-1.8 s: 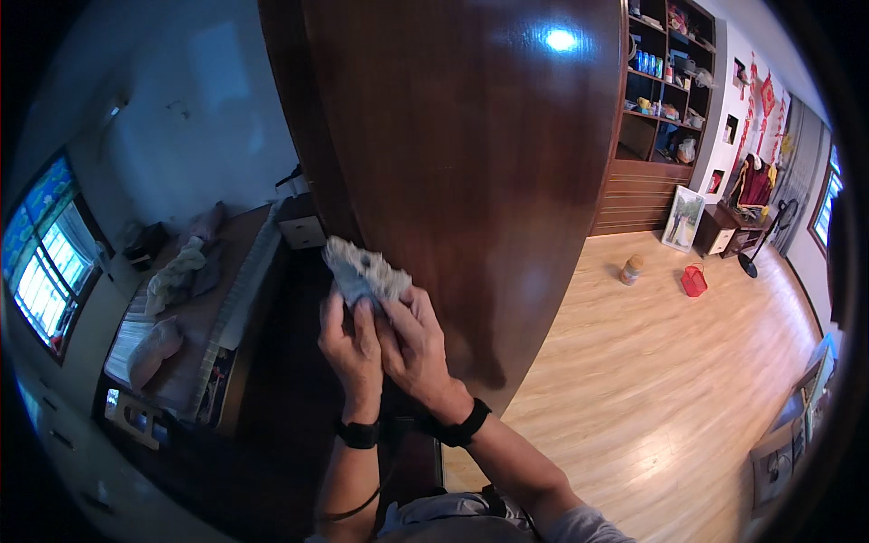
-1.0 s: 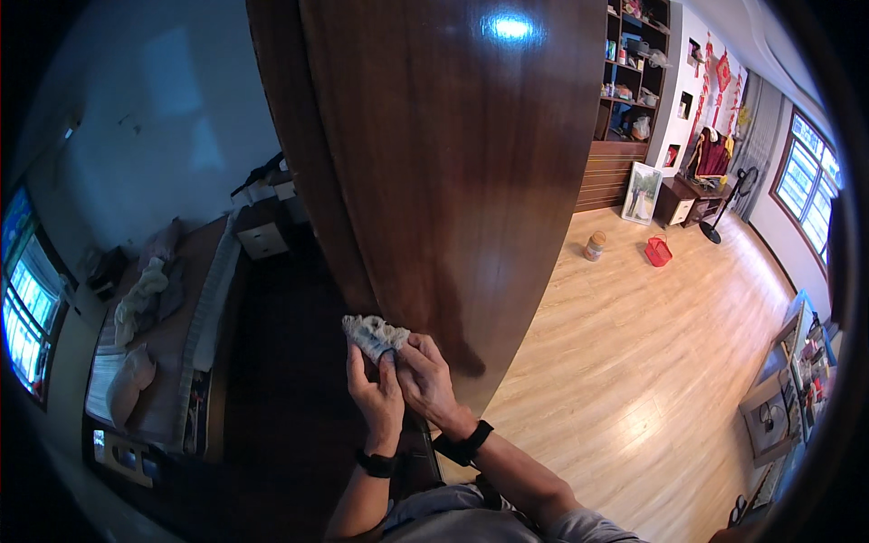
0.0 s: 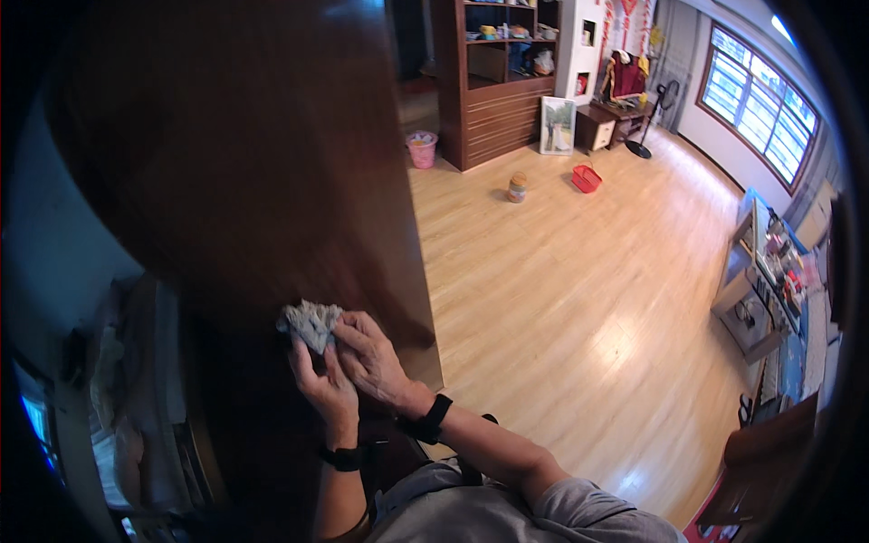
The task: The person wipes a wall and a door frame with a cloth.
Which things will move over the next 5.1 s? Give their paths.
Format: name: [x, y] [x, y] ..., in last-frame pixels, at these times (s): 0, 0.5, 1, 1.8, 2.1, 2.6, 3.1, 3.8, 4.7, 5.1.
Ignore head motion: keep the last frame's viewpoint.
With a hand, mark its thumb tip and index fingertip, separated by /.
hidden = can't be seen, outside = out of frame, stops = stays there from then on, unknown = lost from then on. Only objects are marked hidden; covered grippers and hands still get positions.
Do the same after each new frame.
crumpled gray cloth: [311, 324] [320, 286] [343, 259] [426, 286] [388, 222] [421, 295] [417, 313] [383, 306] [355, 328] [338, 300]
left hand: [327, 343]/[298, 326] [335, 315]/[300, 292] [348, 293]/[320, 267] [432, 314]/[420, 287] [413, 276]/[381, 238] [424, 324]/[410, 298] [419, 337]/[403, 316] [396, 338]/[367, 319] [371, 351]/[348, 333] [364, 332]/[333, 313]
right hand: [343, 343]/[330, 324] [359, 317]/[349, 289] [385, 297]/[375, 268] [439, 311]/[426, 288] [421, 270]/[412, 232] [430, 321]/[430, 301] [424, 332]/[422, 317] [402, 325]/[400, 308] [381, 343]/[375, 328] [365, 318]/[357, 304]

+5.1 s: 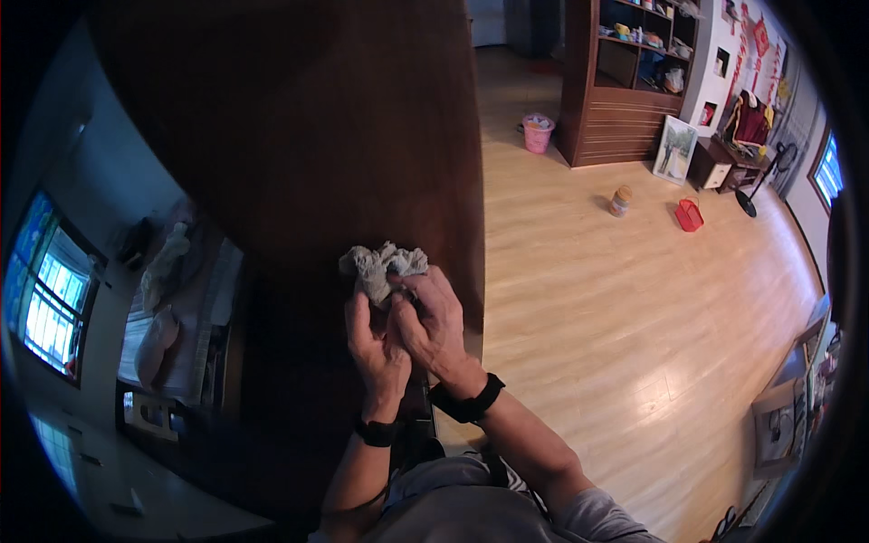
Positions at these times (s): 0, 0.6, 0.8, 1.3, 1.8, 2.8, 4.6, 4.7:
crumpled gray cloth: [382, 267] [365, 258] [401, 288] [369, 263] [333, 245] [351, 325] [384, 327] [381, 321]
left hand: [398, 307]/[375, 278] [378, 299]/[359, 277] [400, 322]/[387, 298] [373, 294]/[347, 270] [347, 285]/[315, 258] [346, 334]/[355, 319] [392, 346]/[366, 325] [390, 341]/[365, 320]
right hand: [400, 295]/[397, 279] [380, 292]/[375, 276] [409, 310]/[401, 304] [387, 290]/[386, 279] [349, 279]/[353, 256] [349, 354]/[355, 332] [383, 347]/[388, 342] [382, 343]/[386, 336]

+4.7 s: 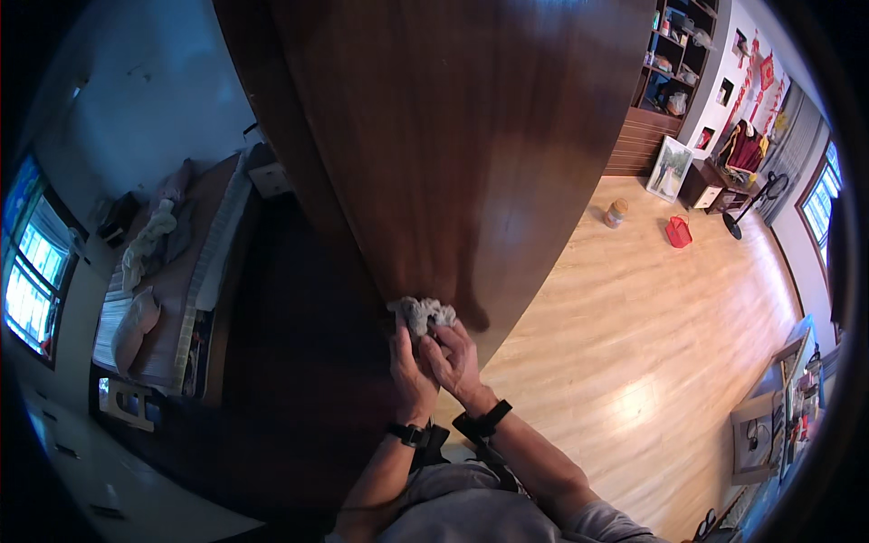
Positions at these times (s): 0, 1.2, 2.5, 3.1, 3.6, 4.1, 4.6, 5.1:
crumpled gray cloth: [421, 315] [452, 299] [509, 277] [503, 311] [487, 321] [471, 329] [451, 325] [434, 309]
left hand: [428, 338]/[400, 314] [444, 327]/[435, 312] [507, 310]/[496, 297] [497, 333]/[489, 321] [479, 337]/[472, 329] [463, 339]/[456, 329] [446, 337]/[434, 321] [428, 328]/[417, 317]
right hand: [424, 339]/[427, 331] [460, 321]/[462, 310] [516, 301]/[521, 289] [508, 325]/[511, 316] [494, 334]/[490, 328] [476, 340]/[473, 331] [465, 335]/[462, 333] [440, 331]/[440, 322]

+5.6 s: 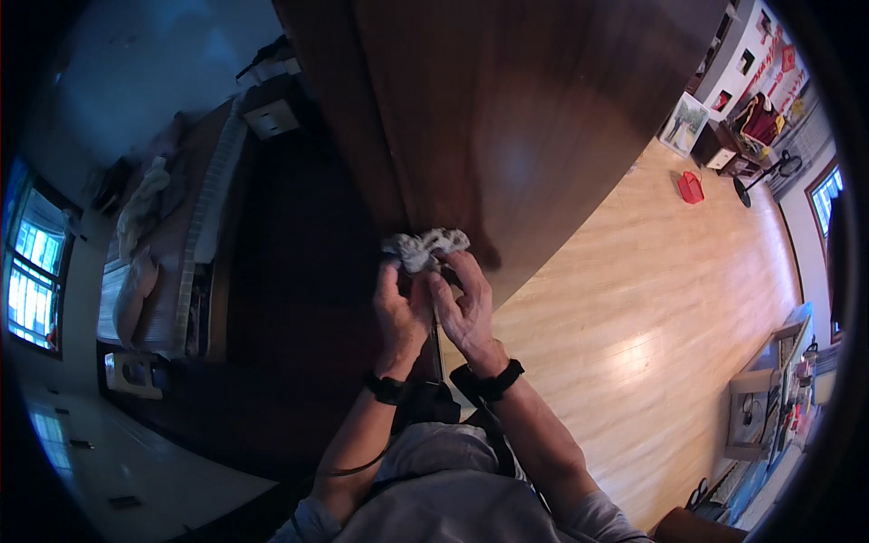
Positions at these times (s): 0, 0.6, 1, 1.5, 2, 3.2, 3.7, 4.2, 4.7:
crumpled gray cloth: [424, 248] [400, 266] [400, 284] [409, 288] [410, 274] [441, 282] [532, 268] [495, 274] [412, 284]
left hand: [424, 270]/[417, 256] [399, 279]/[398, 268] [384, 288]/[399, 283] [411, 310]/[412, 303] [418, 302]/[410, 288] [444, 299]/[435, 283] [529, 292]/[528, 272] [490, 296]/[488, 276] [421, 302]/[414, 286]
right hand: [436, 278]/[439, 257] [407, 293]/[410, 281] [402, 303]/[404, 290] [418, 315]/[426, 291] [427, 304]/[429, 279] [449, 299]/[450, 281] [541, 286]/[540, 270] [498, 291]/[498, 277] [423, 305]/[424, 284]

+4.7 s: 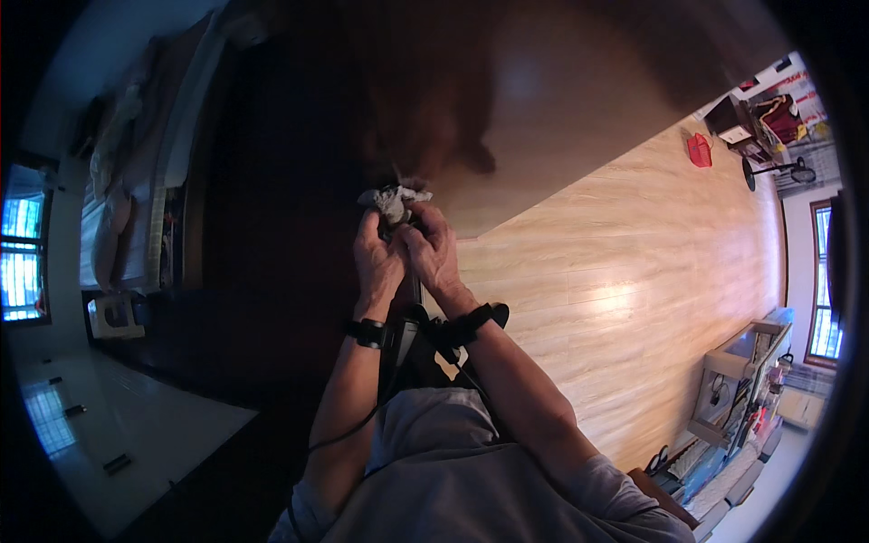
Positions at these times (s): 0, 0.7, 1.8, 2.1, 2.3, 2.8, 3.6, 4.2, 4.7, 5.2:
crumpled gray cloth: [394, 202] [533, 188] [469, 177] [415, 173] [409, 174] [551, 167] [609, 161] [600, 163] [499, 153] [635, 155]
left hand: [403, 224]/[396, 205] [540, 214]/[534, 195] [462, 212]/[454, 188] [414, 211]/[396, 189] [413, 209]/[398, 184] [550, 206]/[543, 178] [583, 220]/[592, 175] [568, 221]/[573, 176] [501, 209]/[481, 169] [620, 195]/[623, 164]
right hand: [405, 229]/[408, 203] [540, 214]/[542, 189] [465, 207]/[464, 185] [419, 211]/[421, 179] [420, 211]/[419, 179] [546, 200]/[551, 173] [591, 190]/[589, 169] [577, 192]/[586, 171] [492, 196]/[515, 161] [625, 182]/[638, 162]

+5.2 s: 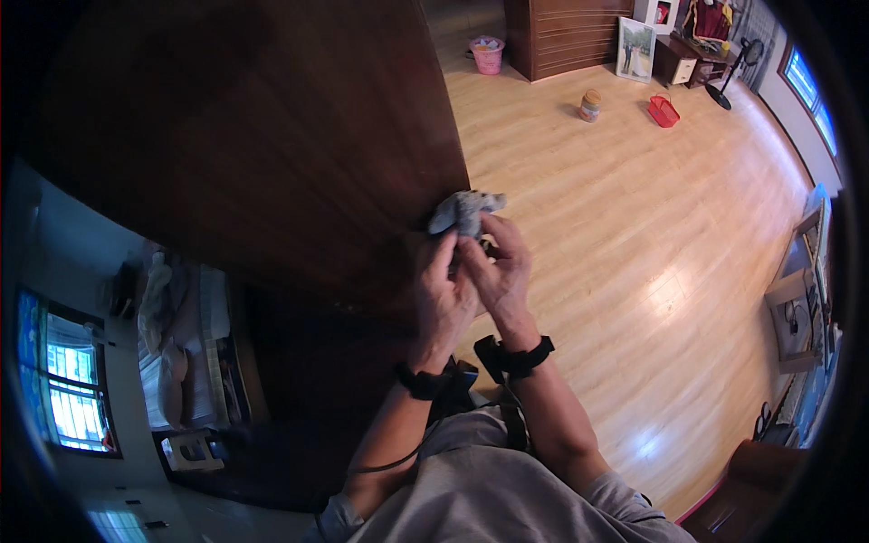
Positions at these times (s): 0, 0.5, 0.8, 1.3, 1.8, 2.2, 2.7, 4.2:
crumpled gray cloth: [466, 212] [495, 199] [465, 208] [380, 241] [350, 252] [457, 201] [506, 171] [296, 252]
left hand: [466, 254]/[458, 227] [480, 253]/[475, 216] [449, 269]/[438, 228] [377, 302]/[357, 267] [364, 294]/[340, 268] [456, 253]/[441, 218] [497, 232]/[483, 191] [348, 315]/[313, 280]
right hand: [466, 241]/[474, 215] [486, 227]/[496, 205] [456, 237]/[469, 220] [369, 277]/[383, 256] [348, 284]/[360, 255] [453, 231]/[468, 203] [498, 199]/[512, 179] [328, 277]/[324, 247]

